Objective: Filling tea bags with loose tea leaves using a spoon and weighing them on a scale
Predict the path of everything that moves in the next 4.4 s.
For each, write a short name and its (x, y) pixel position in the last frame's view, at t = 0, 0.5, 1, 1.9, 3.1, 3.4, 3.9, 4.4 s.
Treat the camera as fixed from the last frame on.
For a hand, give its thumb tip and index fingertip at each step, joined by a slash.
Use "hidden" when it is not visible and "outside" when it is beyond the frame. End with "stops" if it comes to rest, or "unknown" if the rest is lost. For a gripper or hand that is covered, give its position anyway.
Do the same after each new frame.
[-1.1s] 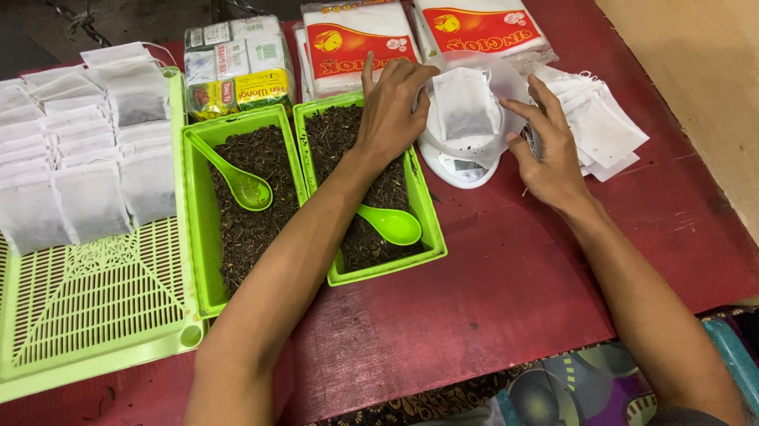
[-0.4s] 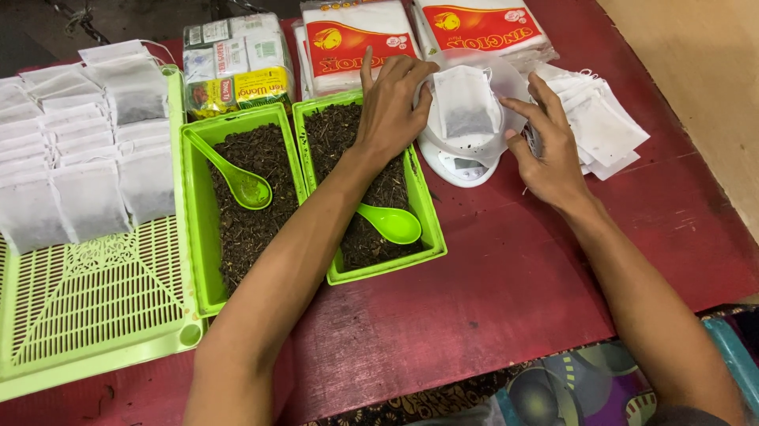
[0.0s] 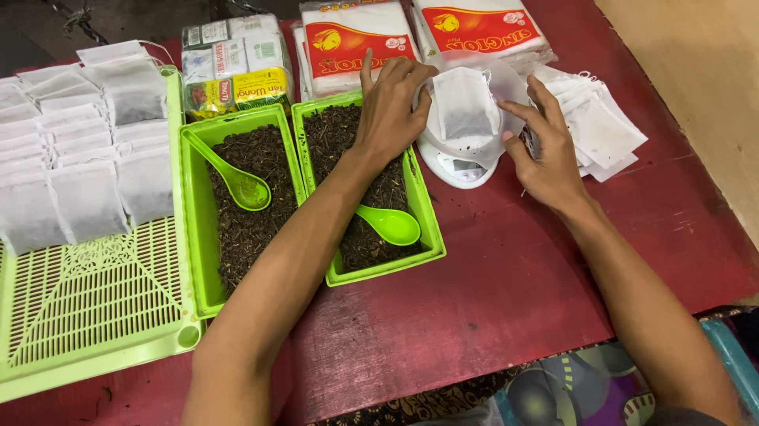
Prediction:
white filled tea bag: (463, 105) (463, 105) (471, 102) (483, 112) (468, 87) (465, 86) (471, 89) (472, 103)
left hand: (424, 90)/(437, 76) (433, 103)/(437, 96) (455, 124)/(443, 112) (463, 129)/(455, 121) (465, 110)/(456, 94) (459, 103)/(450, 97) (456, 108)/(441, 109) (454, 114)/(447, 108)
right hand: (506, 133)/(500, 103) (503, 136)/(497, 109) (503, 131)/(484, 129) (498, 135)/(506, 118) (479, 104)/(481, 100) (466, 110)/(466, 96) (478, 106)/(476, 95) (501, 112)/(491, 114)

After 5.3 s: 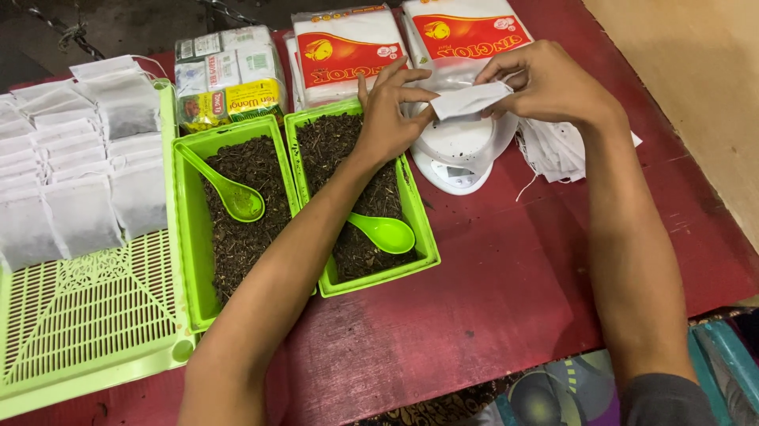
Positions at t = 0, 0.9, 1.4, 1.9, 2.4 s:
white filled tea bag: (470, 102) (454, 93) (464, 106) (462, 95) (465, 103)
right hand: (497, 112)/(474, 90) (464, 109)/(475, 111) (485, 120)/(457, 104) (454, 115)/(446, 85) (470, 126)/(457, 96)

